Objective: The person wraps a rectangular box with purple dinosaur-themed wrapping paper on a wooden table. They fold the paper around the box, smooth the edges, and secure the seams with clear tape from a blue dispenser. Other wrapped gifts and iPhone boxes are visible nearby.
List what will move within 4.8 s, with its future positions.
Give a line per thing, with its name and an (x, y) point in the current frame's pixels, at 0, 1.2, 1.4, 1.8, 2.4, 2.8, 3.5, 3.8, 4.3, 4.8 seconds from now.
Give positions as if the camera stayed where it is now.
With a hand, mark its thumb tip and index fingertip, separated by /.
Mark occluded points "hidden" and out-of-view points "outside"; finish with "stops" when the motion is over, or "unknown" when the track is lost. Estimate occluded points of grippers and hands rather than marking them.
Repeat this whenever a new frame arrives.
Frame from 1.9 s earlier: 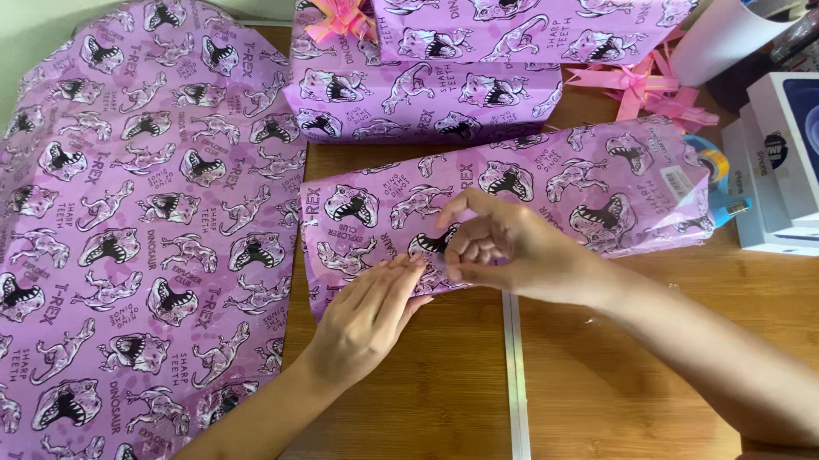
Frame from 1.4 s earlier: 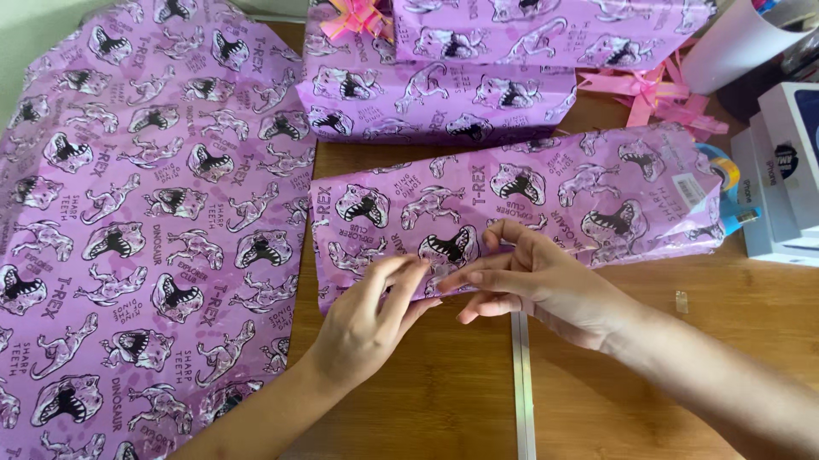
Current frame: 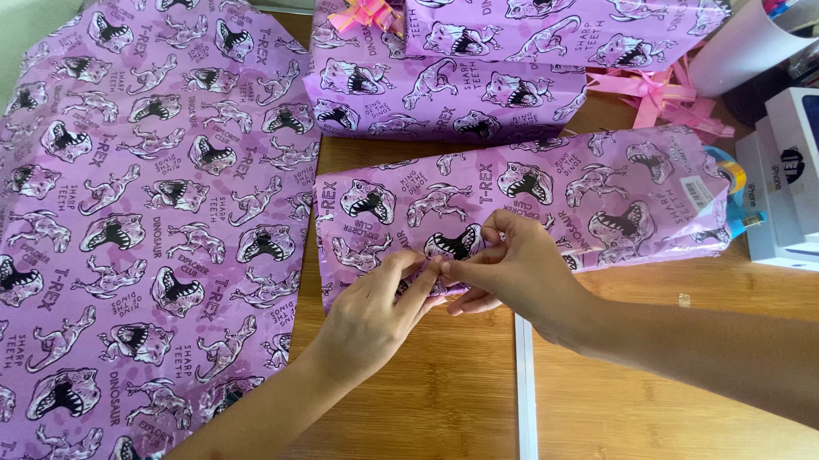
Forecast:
long box in purple dinosaur wrapping paper: (522, 215) (521, 221) (520, 225) (512, 233) (521, 238) (517, 235) (510, 236) (515, 235) (510, 231) (511, 228)
left hand: (438, 297)/(431, 262) (425, 294)/(442, 268) (419, 296)/(440, 277) (426, 310)/(421, 290) (515, 308)/(512, 240) (513, 298)/(513, 269) (514, 299)/(511, 282) (516, 297)/(516, 277) stops
right hand: (444, 261)/(483, 249) (641, 285)/(654, 280) (642, 291)/(655, 283) (602, 311)/(660, 301) (543, 302)/(534, 256) (539, 303)/(540, 268) (779, 213)/(783, 204) (767, 216)/(784, 213) (737, 225)/(744, 210) (744, 210)/(741, 215)

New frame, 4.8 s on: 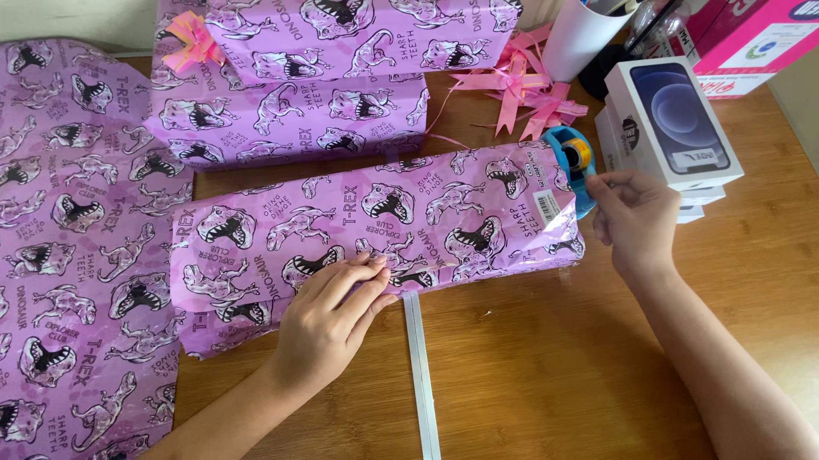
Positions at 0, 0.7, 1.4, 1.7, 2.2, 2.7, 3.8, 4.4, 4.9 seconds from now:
right hand: (591, 182)/(592, 186) (608, 177)/(603, 189) (616, 190)/(613, 199) (611, 194)/(604, 205) (602, 195)/(595, 209) (600, 194)/(578, 216) (611, 186)/(595, 200) (605, 188)/(593, 203) (601, 194)/(597, 203)

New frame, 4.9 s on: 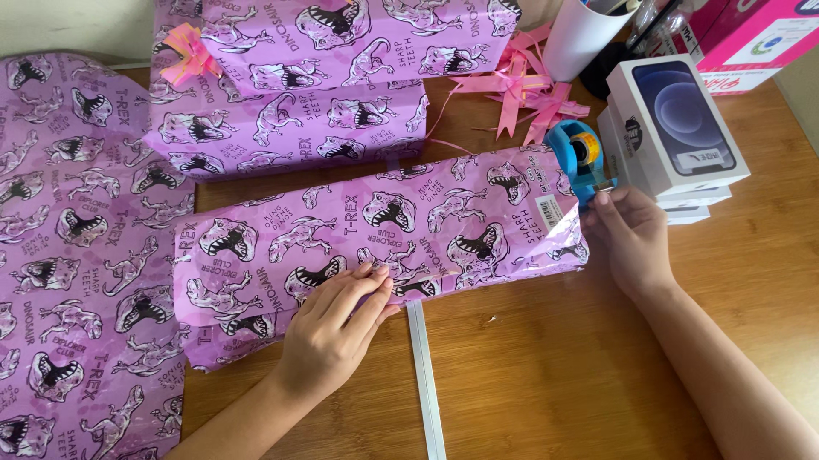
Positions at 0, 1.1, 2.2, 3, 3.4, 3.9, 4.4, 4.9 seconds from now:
left hand: (397, 305)/(391, 284) (395, 308)/(390, 286) (394, 322)/(381, 310) (370, 301)/(367, 296) (376, 305)/(374, 302) (377, 305)/(375, 290) (387, 318)/(386, 294) (384, 319)/(381, 298)
right hand: (601, 198)/(597, 207) (602, 211)/(598, 219) (439, 329)/(396, 322) (433, 346)/(423, 301) (412, 301)/(388, 327) (413, 320)/(415, 330) (431, 281)/(435, 273) (431, 322)/(408, 296)

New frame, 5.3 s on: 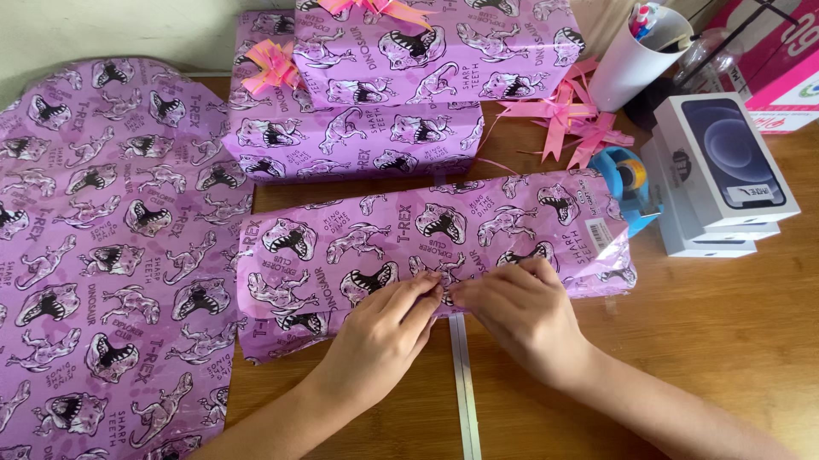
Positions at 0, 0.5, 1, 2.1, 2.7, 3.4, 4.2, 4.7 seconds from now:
long box in purple dinosaur wrapping paper: (435, 256) (436, 257) (434, 257) (432, 255) (431, 258) (428, 261) stops
left hand: (432, 318)/(433, 296) (433, 318)/(436, 296) (432, 318)/(435, 296) (434, 322)/(434, 286) (433, 317)/(450, 295) (446, 332)/(461, 305) (484, 309)/(493, 290) (486, 312)/(494, 292)
right hand: (471, 309)/(463, 292) (481, 308)/(460, 282) (475, 315)/(457, 290) (575, 289)/(604, 265) (557, 302)/(545, 267) (558, 308)/(557, 271) (547, 309)/(524, 285) (562, 304)/(539, 286)

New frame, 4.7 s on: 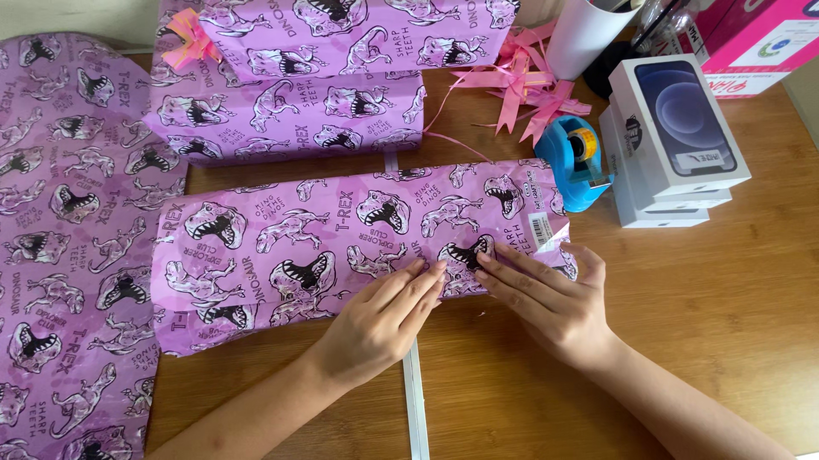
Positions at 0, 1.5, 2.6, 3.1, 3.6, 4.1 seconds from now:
right hand: (506, 288)/(482, 271) (587, 183)/(597, 169) (612, 175)/(596, 182) (615, 179)/(598, 192) (602, 182)/(588, 199) (607, 177)/(583, 200)

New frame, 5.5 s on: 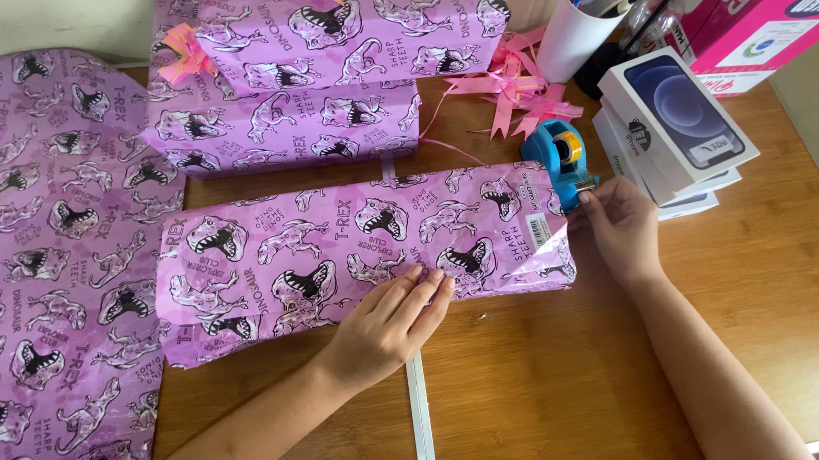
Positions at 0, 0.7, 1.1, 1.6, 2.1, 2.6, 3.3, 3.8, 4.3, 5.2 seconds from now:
left hand: (430, 295)/(446, 284) (430, 297)/(448, 283) (429, 296)/(448, 282) (430, 297)/(447, 283) (430, 298)/(447, 284) (430, 297)/(447, 283) (427, 305)/(444, 286) (430, 300)/(445, 278) (441, 310)/(437, 299) (433, 302)/(433, 297)
right hand: (584, 194)/(588, 199) (592, 179)/(590, 207) (590, 181)/(593, 212) (591, 194)/(592, 204) (587, 196)/(594, 202) (584, 205)/(585, 209) (499, 337)/(469, 304) (485, 298)/(465, 300) (459, 341)/(442, 312) (448, 316)/(445, 283)

